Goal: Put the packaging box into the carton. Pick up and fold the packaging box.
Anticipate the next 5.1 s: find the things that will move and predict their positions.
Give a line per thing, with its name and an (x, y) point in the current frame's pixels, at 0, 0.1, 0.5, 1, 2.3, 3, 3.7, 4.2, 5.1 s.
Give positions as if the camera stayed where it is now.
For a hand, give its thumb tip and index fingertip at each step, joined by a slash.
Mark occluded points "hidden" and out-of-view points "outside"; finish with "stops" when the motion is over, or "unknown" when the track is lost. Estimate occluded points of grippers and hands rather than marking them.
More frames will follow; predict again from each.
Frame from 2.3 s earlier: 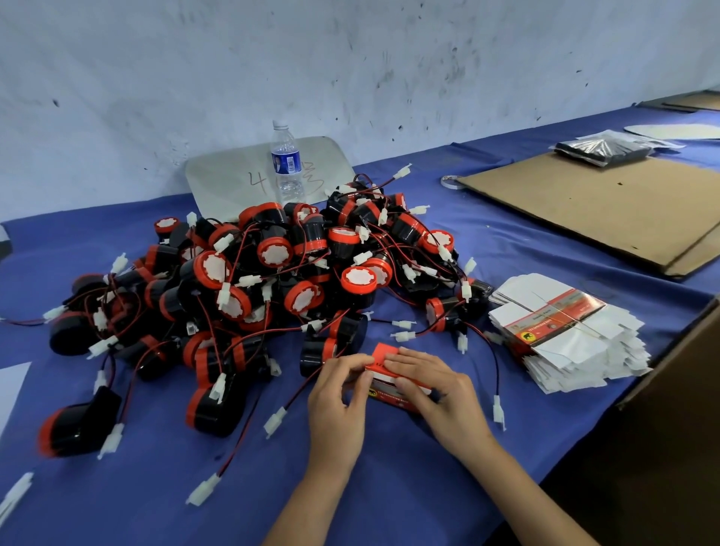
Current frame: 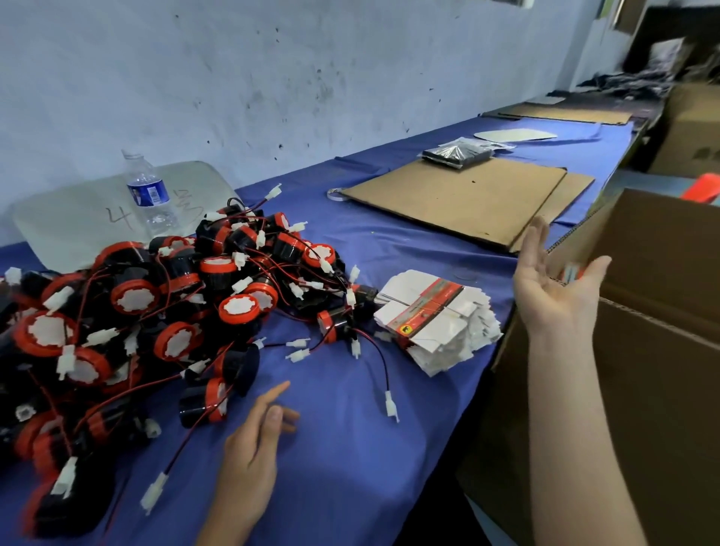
red and white packaging box: (423, 308) (423, 308) (420, 309) (423, 306) (423, 289) (466, 240) (297, 392) (288, 391) (288, 398)
left hand: (276, 410)/(291, 386) (275, 410)/(293, 386) (281, 412)/(300, 394) (401, 337)/(414, 321) (471, 361)/(456, 363) (440, 322)/(443, 319) (279, 426)/(289, 431) (302, 446)/(296, 399) (313, 456)/(284, 387)

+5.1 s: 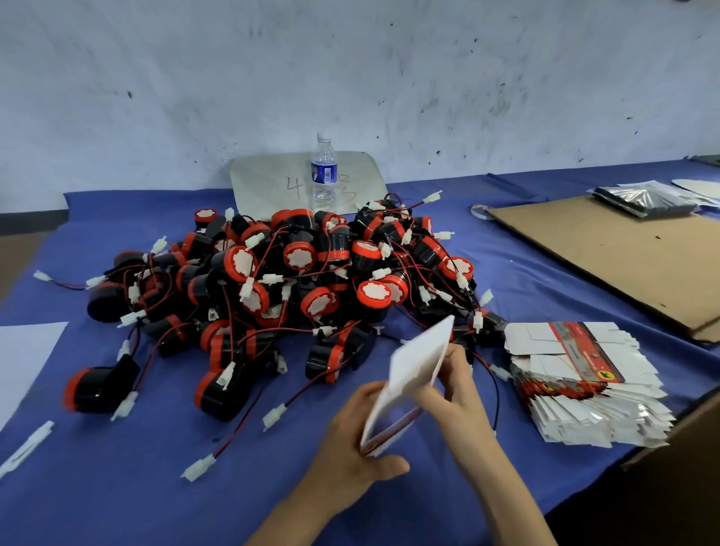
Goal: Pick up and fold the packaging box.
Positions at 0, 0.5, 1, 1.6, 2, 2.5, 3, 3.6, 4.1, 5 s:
red and white packaging box: (405, 392) (407, 403) (400, 418) (351, 403) (352, 404) (341, 414) (348, 418) (350, 433) (351, 428) (429, 369)
left hand: (418, 456)/(401, 379) (365, 387)/(342, 341) (411, 444)/(379, 355) (345, 391)/(352, 392) (343, 403)/(349, 375) (342, 373)/(335, 332) (357, 387)/(362, 387) (363, 394)/(345, 365) (354, 399)/(341, 346) (344, 383)/(316, 332)
right hand: (409, 388)/(416, 363) (432, 366)/(411, 356) (423, 357)/(398, 354) (389, 395)/(385, 348) (387, 384)/(400, 345) (374, 380)/(375, 380) (381, 376)/(373, 398) (377, 404)/(371, 406) (380, 396)/(360, 366) (412, 407)/(359, 395)

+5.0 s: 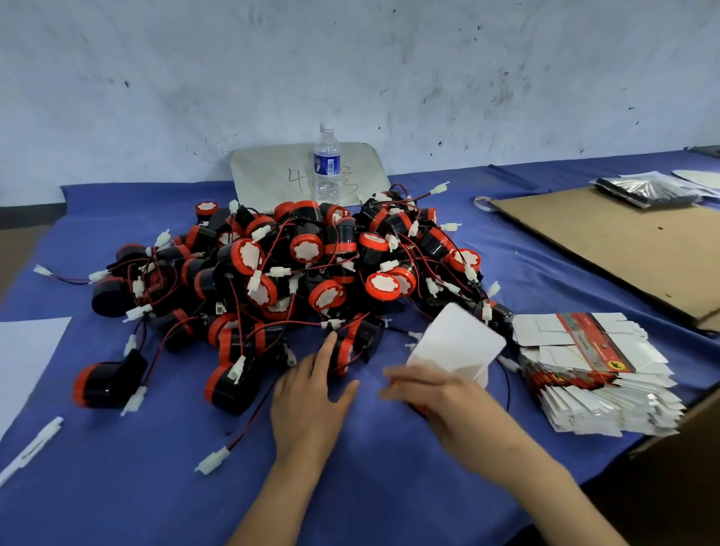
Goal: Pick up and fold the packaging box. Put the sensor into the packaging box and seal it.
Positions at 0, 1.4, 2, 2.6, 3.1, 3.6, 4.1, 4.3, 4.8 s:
red and white packaging box: (450, 360) (461, 385) (461, 385) (461, 385) (474, 398) (425, 370) (438, 377) (438, 378) (431, 375)
black and red wired sensor: (333, 357) (272, 337) (375, 375) (510, 384) (567, 357) (430, 374) (419, 387) stops
black and red wired sensor: (361, 337) (348, 344) (314, 360) stops
left hand: (354, 376)/(326, 325) (283, 345)/(238, 325) (385, 394)/(355, 347) (417, 410)/(411, 362) (440, 424)/(407, 331) (432, 409)/(401, 343) (433, 405)/(405, 346) stops
right hand: (425, 399)/(372, 388) (374, 318)/(367, 300) (347, 396)/(367, 322) (540, 370)/(516, 342) (608, 350)/(587, 327) (411, 385)/(431, 373) (493, 349)/(510, 347) (500, 308)/(517, 295) (468, 355)/(458, 334)

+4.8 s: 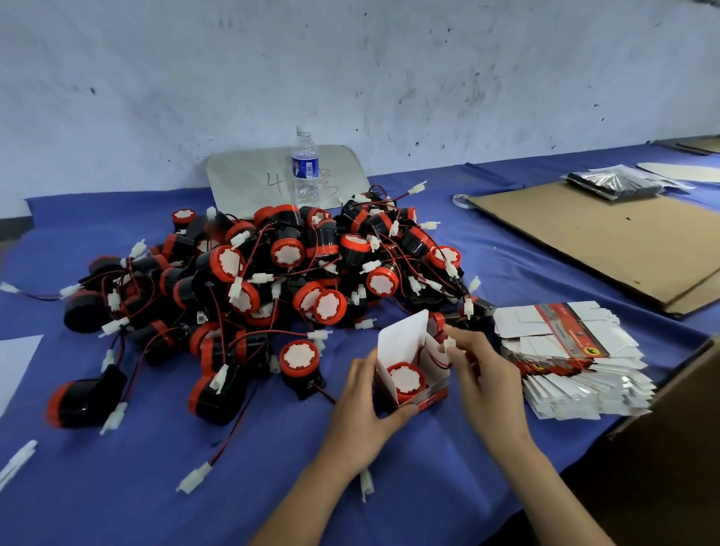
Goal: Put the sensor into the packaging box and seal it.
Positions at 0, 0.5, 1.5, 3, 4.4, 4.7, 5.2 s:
red and white packaging box: (413, 371) (411, 368) (408, 368) (413, 364) (401, 378) (398, 374) (398, 371)
left hand: (418, 399)/(390, 347) (419, 403)/(390, 353) (418, 402)/(391, 348) (408, 394)/(378, 338) (418, 404)/(412, 369) (408, 400)/(383, 374) (401, 402)/(378, 343)
right hand: (451, 350)/(441, 330) (426, 379)/(430, 373) (425, 354)/(426, 339) (441, 373)/(448, 337) (392, 351)/(381, 338) (391, 364)/(379, 343) (385, 377)/(374, 350)

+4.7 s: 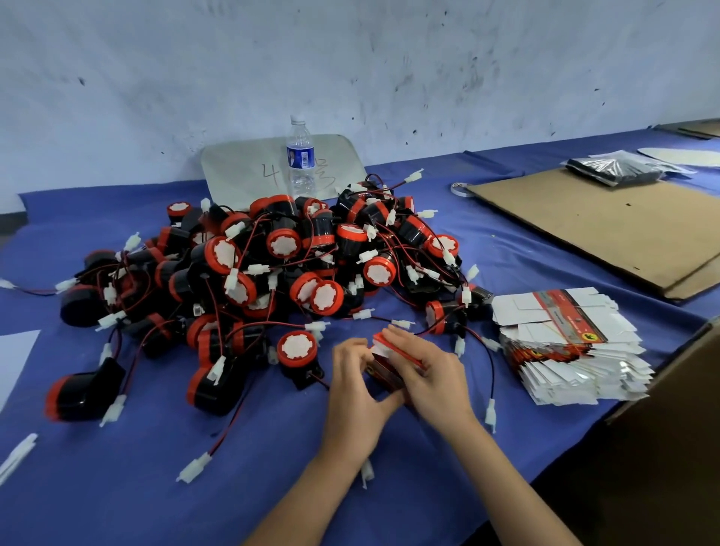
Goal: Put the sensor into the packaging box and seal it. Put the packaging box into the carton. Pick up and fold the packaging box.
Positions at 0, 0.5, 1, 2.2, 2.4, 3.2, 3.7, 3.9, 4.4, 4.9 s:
red and white packaging box: (568, 316) (568, 316) (568, 316) (568, 316) (568, 316) (562, 305) (552, 307) (551, 309) (567, 217) (383, 341)
left hand: (405, 389)/(380, 363) (399, 390)/(375, 332) (393, 387)/(390, 335) (384, 367)/(380, 332) (385, 368)/(382, 333) (383, 372)/(386, 338) (384, 372)/(389, 341) (384, 374)/(390, 345) (395, 371)/(393, 341) (401, 379)/(344, 319)
right hand: (389, 353)/(376, 332) (383, 366)/(371, 340) (396, 368)/(392, 332) unknown

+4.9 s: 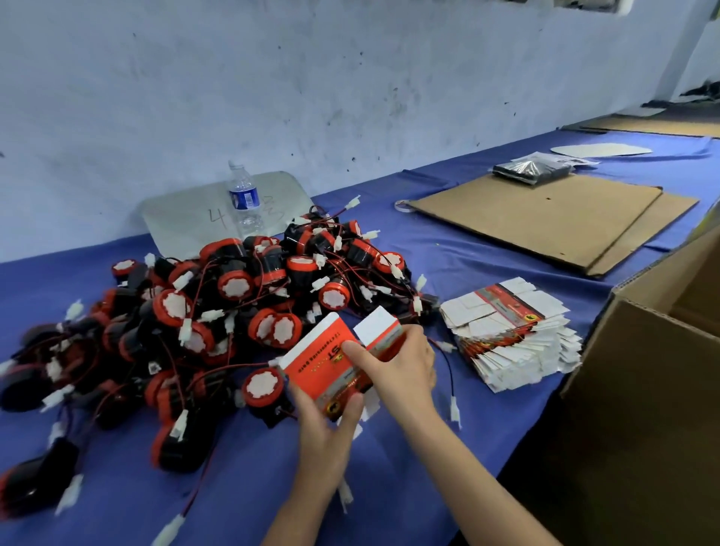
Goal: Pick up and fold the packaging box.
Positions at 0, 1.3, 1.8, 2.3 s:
red and white packaging box: (341, 362) (410, 387) (402, 399) (362, 379)
left hand: (362, 395)/(302, 348) (426, 437)/(428, 387) (434, 444)/(397, 394) (362, 394)/(315, 352)

